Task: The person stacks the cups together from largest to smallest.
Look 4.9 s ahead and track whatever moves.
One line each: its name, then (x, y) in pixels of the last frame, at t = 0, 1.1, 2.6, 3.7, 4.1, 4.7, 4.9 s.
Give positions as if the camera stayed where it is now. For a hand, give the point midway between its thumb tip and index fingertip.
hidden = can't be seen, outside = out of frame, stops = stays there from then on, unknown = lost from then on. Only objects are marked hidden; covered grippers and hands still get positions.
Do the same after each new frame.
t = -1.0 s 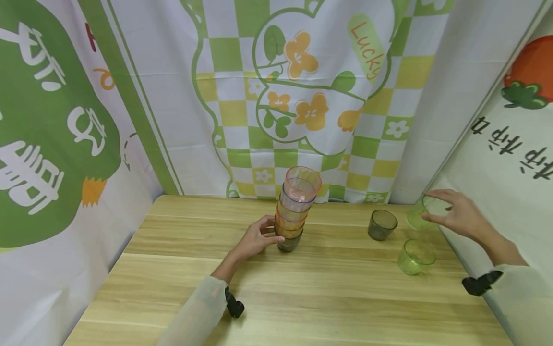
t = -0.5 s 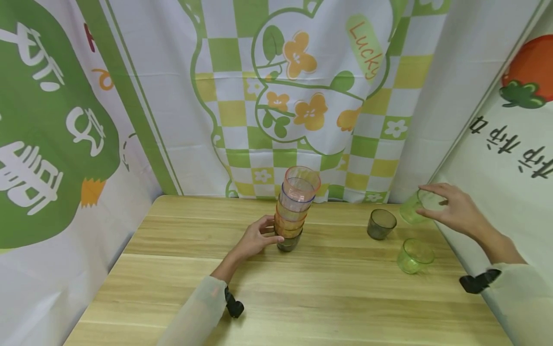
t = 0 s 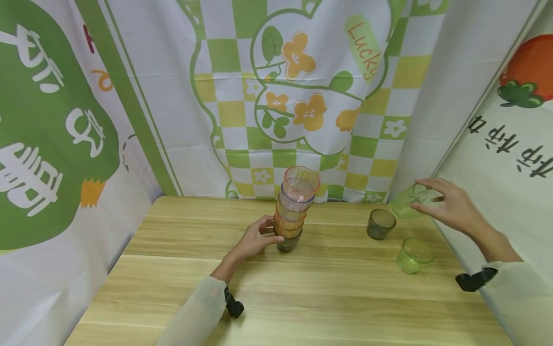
clear green cup: (413, 201) (394, 191) (368, 180) (349, 165) (340, 162) (324, 161) (319, 164)
right hand: (415, 193) (401, 183) (381, 172) (365, 158) (357, 153) (337, 156) (330, 157)

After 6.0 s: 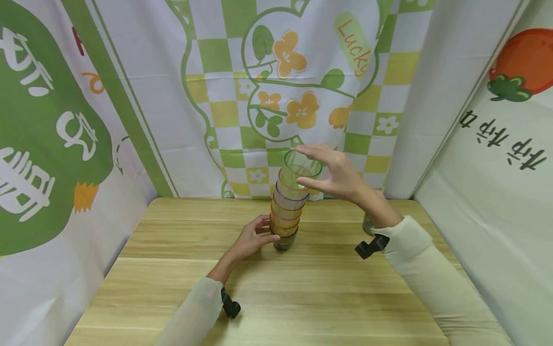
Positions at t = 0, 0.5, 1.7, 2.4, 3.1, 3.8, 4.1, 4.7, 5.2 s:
right hand: (301, 166) (297, 169) (324, 173) (344, 186) (357, 201) (378, 217) (388, 225) (399, 238) (403, 246)

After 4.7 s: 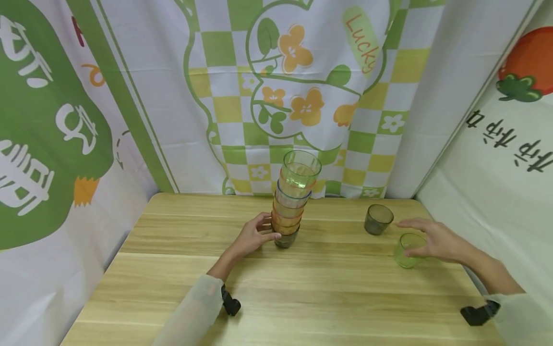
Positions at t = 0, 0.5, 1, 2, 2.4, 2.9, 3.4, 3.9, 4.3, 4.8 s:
clear green cup: (410, 250) (410, 250) (411, 251) (408, 246) (404, 232) (399, 220) (392, 206) (384, 195) (378, 184) (371, 175)
right hand: (402, 239) (406, 246) (407, 247) (405, 238) (403, 227) (402, 216) (400, 204) (393, 191) (389, 182) (385, 173)

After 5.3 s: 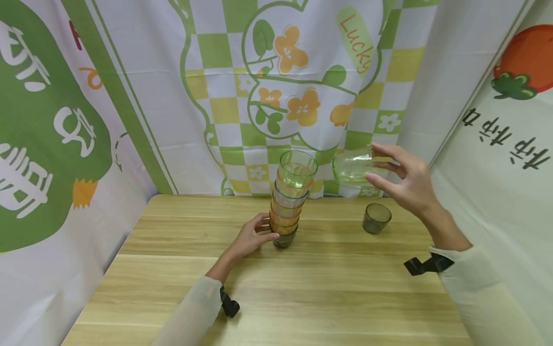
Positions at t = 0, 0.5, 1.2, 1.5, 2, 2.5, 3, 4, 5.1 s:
clear green cup: (354, 164) (343, 155) (323, 150) (315, 150) (309, 154) (302, 160) (300, 166) stops
right hand: (371, 164) (362, 154) (340, 146) (329, 147) (313, 150) (301, 155) (298, 159) (322, 167) (354, 195)

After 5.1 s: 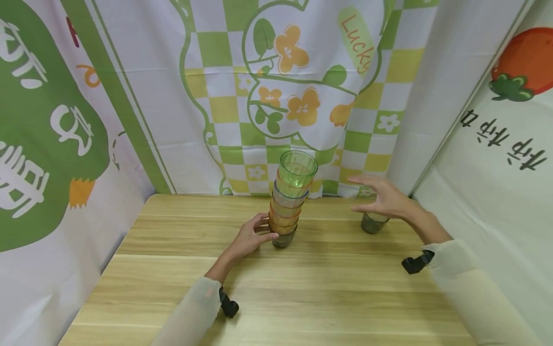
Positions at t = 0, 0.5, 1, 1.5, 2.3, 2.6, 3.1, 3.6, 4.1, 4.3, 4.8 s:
smoky gray cup: (374, 221) (374, 221) (374, 221) (372, 219) (370, 223) (367, 222) (361, 214) (357, 204) (353, 194) (353, 190) (354, 179)
right hand: (353, 195) (364, 205) (369, 211) (371, 213) (369, 217) (367, 214) (366, 207) (365, 197) (364, 187) (364, 184) (367, 171)

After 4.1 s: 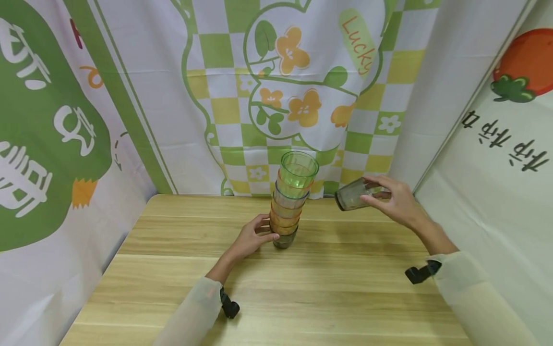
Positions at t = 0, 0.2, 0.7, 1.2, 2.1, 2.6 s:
smoky gray cup: (353, 194) (353, 190) (353, 178) (350, 165) (330, 147) (315, 150)
right hand: (365, 188) (365, 185) (368, 172) (367, 159) (346, 141) (324, 144)

